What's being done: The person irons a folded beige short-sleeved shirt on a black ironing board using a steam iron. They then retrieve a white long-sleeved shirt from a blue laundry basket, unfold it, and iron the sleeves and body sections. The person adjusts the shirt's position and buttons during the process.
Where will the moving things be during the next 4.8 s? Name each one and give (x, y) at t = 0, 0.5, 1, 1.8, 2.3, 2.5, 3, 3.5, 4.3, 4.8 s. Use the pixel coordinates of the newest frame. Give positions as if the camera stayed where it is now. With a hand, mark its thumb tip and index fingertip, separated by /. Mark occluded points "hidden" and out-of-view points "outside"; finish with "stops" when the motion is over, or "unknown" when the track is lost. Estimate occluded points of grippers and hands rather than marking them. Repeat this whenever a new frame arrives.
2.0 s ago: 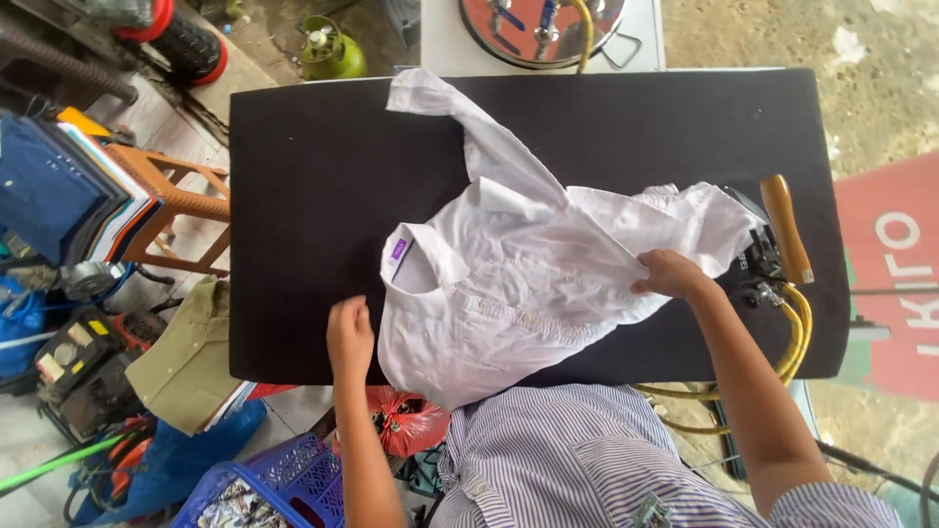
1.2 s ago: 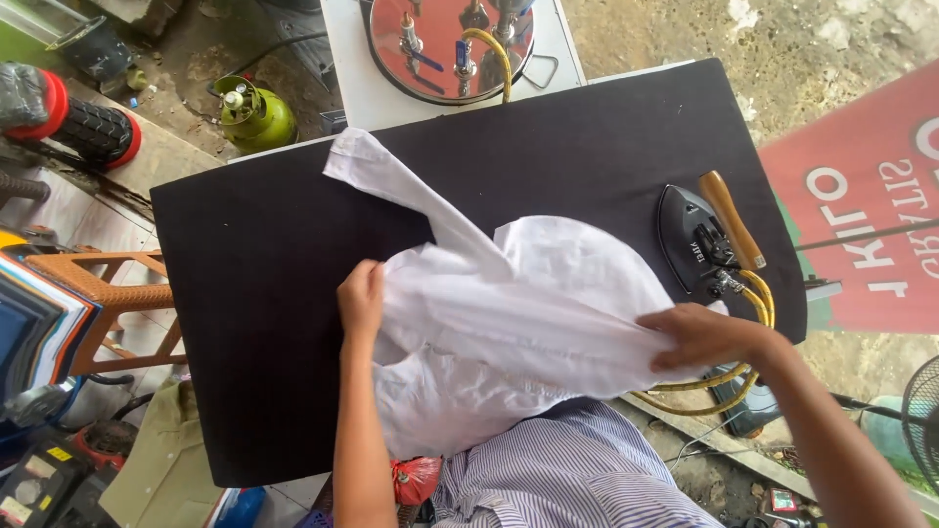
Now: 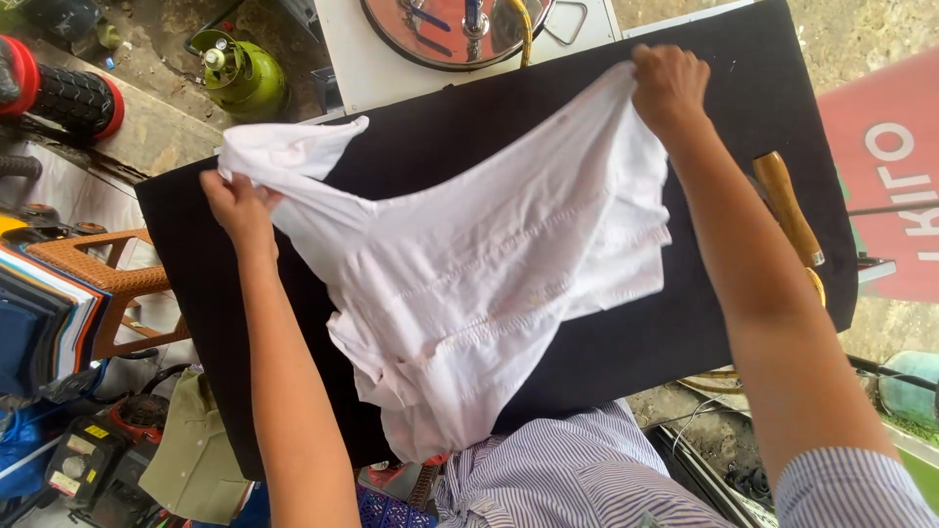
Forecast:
white long-sleeved shirt: (484, 264) (464, 273) (483, 282) (516, 304) (516, 312) (515, 307) (509, 314) (506, 302) (497, 303) (505, 292)
left hand: (238, 172)/(236, 179) (287, 340)/(268, 330) (357, 369)/(353, 361) (354, 437)/(355, 439) (329, 321)/(322, 321) (305, 330)/(304, 338) (313, 237)/(310, 241) (306, 222)/(289, 220) (318, 279)/(304, 292) (376, 362)/(368, 349)
right hand: (653, 70)/(650, 78) (652, 236)/(660, 243) (677, 203)/(685, 201) (753, 367)/(752, 363) (641, 259)/(635, 238) (630, 245)/(626, 218) (636, 177)/(628, 162) (626, 150)/(640, 113) (612, 221)/(619, 191) (675, 271)/(663, 260)

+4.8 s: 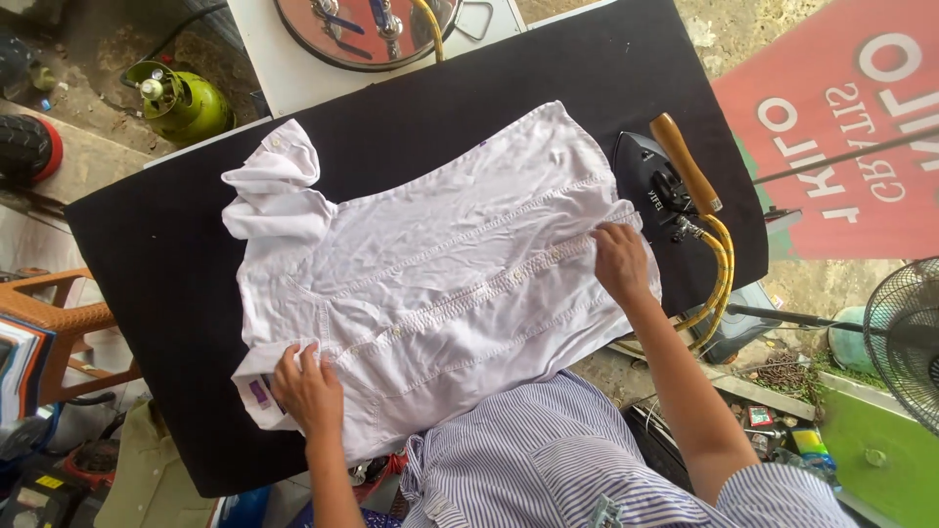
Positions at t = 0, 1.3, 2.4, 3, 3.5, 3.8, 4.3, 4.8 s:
white long-sleeved shirt: (448, 279) (458, 290) (466, 285) (461, 298) (467, 290) (465, 291) (460, 297) (451, 297)
black steam iron with wooden handle: (660, 179) (660, 179) (660, 179) (660, 179) (668, 181) (680, 173) (491, 263) (409, 249)
left hand: (325, 360)/(316, 348) (342, 371)/(305, 359) (305, 464)/(318, 472) (293, 417)/(279, 410) (307, 378)/(283, 368) (285, 373)/(278, 371) (271, 298)/(266, 306) (264, 302)/(262, 311)
right hand: (600, 239)/(589, 231) (627, 237)/(637, 237) (657, 308)/(661, 301) (595, 253)/(589, 235) (680, 171)/(687, 162) (701, 157)/(707, 154) (496, 263)/(501, 246) (404, 238)/(410, 233)

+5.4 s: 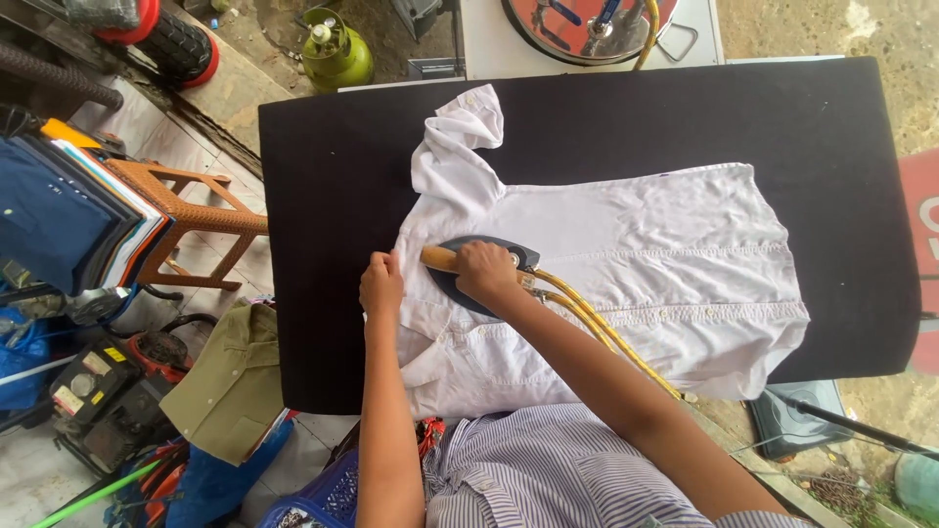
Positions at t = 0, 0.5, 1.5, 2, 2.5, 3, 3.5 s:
white long-sleeved shirt: (580, 286) (588, 289) (578, 289) (561, 294) (556, 296) (562, 295) (562, 291)
black steam iron with wooden handle: (477, 271) (428, 251) (474, 283) (760, 238) (674, 234) (693, 188) (764, 184)
left hand: (395, 252)/(392, 265) (387, 319)/(377, 317) (360, 325)/(364, 324) stops
right hand: (470, 273)/(469, 272) (411, 246)/(409, 241) (461, 287)/(455, 276) (777, 218)/(787, 212) (677, 228)/(677, 223) (699, 173)/(700, 169) (783, 171)/(788, 166)

